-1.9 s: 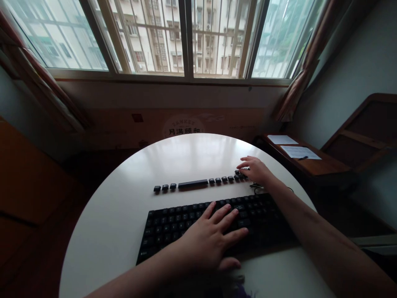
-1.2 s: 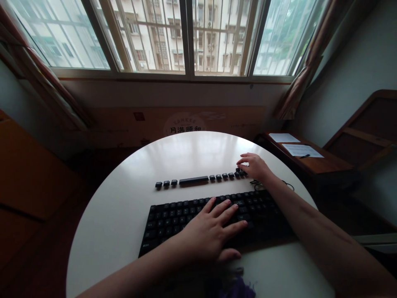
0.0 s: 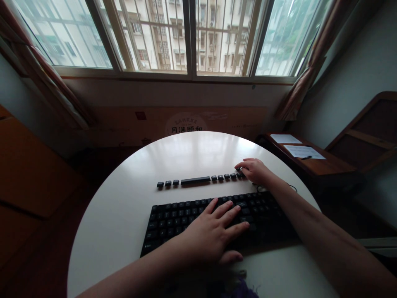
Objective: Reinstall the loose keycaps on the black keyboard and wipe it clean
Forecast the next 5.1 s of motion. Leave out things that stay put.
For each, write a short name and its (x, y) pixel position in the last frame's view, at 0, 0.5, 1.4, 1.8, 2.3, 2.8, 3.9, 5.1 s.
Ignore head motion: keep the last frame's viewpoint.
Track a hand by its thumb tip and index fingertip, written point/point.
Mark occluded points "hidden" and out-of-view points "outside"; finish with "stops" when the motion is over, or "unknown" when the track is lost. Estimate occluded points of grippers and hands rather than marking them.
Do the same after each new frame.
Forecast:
small black keycap: (239, 170) (239, 170) (274, 221) (268, 221) (268, 222) (267, 221) hidden hidden
left hand: (244, 261)/(251, 224) (245, 262)/(251, 225) (243, 260)/(250, 224) (229, 230)/(236, 203) (219, 210)/(226, 190) (219, 214)/(226, 193) (220, 218)/(226, 197) (214, 229)/(226, 205)
right hand: (242, 169)/(235, 169) (242, 169)/(235, 171) (281, 230)/(272, 215) (270, 227)/(267, 216) (271, 226)/(266, 219) (269, 226)/(265, 221) (268, 225)/(264, 222) (270, 238)/(266, 219)

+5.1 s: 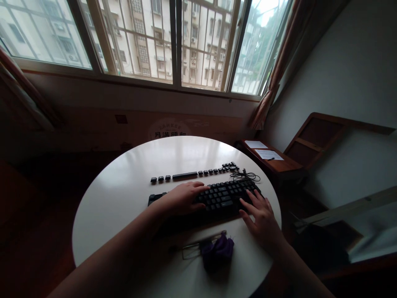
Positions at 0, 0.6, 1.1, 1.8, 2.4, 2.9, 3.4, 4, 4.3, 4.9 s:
small black keycap: hidden hidden hidden (222, 165) (222, 165) (222, 166) (227, 153) (252, 181) (253, 193) (251, 195)
right hand: (242, 210)/(239, 199) (242, 210)/(238, 202) (233, 159)/(231, 159) (230, 164)/(224, 166) (229, 165)/(222, 166) (225, 166)/(220, 169) (227, 157)/(226, 158) (253, 185)/(254, 185) (256, 199)/(253, 194) (254, 198)/(250, 197)

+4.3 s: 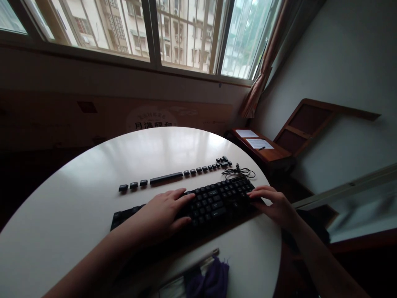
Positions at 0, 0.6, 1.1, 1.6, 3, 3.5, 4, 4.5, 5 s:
small black keycap: (250, 197) (247, 201) (246, 201) (249, 200) (246, 205) hidden hidden hidden hidden
small black keycap: hidden hidden hidden (217, 161) (217, 161) (217, 161) (217, 161) (214, 155) (250, 193)
right hand: (253, 203)/(249, 198) (250, 203)/(246, 202) (248, 203)/(248, 201) (252, 203)/(251, 198) (251, 211)/(246, 202) (236, 167)/(232, 167) (220, 160)/(215, 160) (214, 157)/(211, 157) (254, 195)/(248, 194)

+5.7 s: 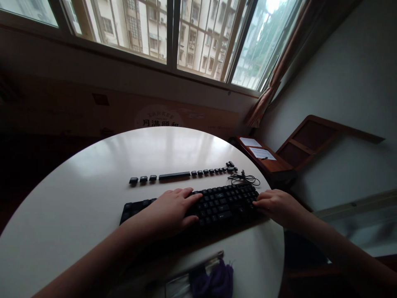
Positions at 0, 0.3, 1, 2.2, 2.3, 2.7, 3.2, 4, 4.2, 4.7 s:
small black keycap: (228, 164) (228, 164) (228, 164) (228, 164) (228, 164) (228, 164) (228, 164) (239, 170) (260, 194) (260, 202)
right hand: (259, 206)/(254, 207) (259, 207)/(253, 206) (262, 206)/(251, 203) (261, 221)/(255, 201) (262, 220)/(255, 200) (263, 207)/(256, 195) (232, 162)/(229, 160) (242, 173)/(236, 170) (265, 196)/(258, 192) (264, 204)/(257, 201)

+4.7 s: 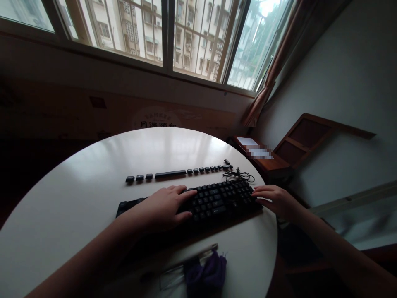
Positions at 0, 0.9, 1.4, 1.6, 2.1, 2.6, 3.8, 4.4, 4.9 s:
long black keycap: (226, 162) (226, 162) (226, 162) (226, 162) (226, 162) hidden (261, 199) (257, 200) (258, 200)
right hand: (257, 199)/(250, 196) (257, 200)/(247, 198) (264, 212)/(256, 194) (263, 208)/(254, 195) (231, 156)/(232, 155) unknown

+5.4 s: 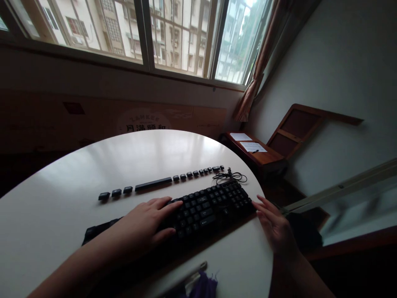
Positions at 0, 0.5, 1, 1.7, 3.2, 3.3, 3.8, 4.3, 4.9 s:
black modifier keycap: (104, 197) (104, 197) (104, 197) (104, 197) (83, 270) outside outside outside outside
left hand: (172, 229)/(182, 203) (173, 229)/(182, 203) (180, 230)/(185, 203) (98, 206)/(106, 196) (76, 275)/(84, 263) outside/(71, 294) outside outside/(90, 296) outside/(88, 294)
right hand: (258, 214)/(252, 202) (254, 181)/(246, 175) (179, 188)/(176, 191) (180, 273)/(141, 250) (173, 231)/(161, 229) (173, 233)/(160, 233) (174, 238)/(159, 239) (175, 236)/(161, 239) (174, 234)/(161, 239)

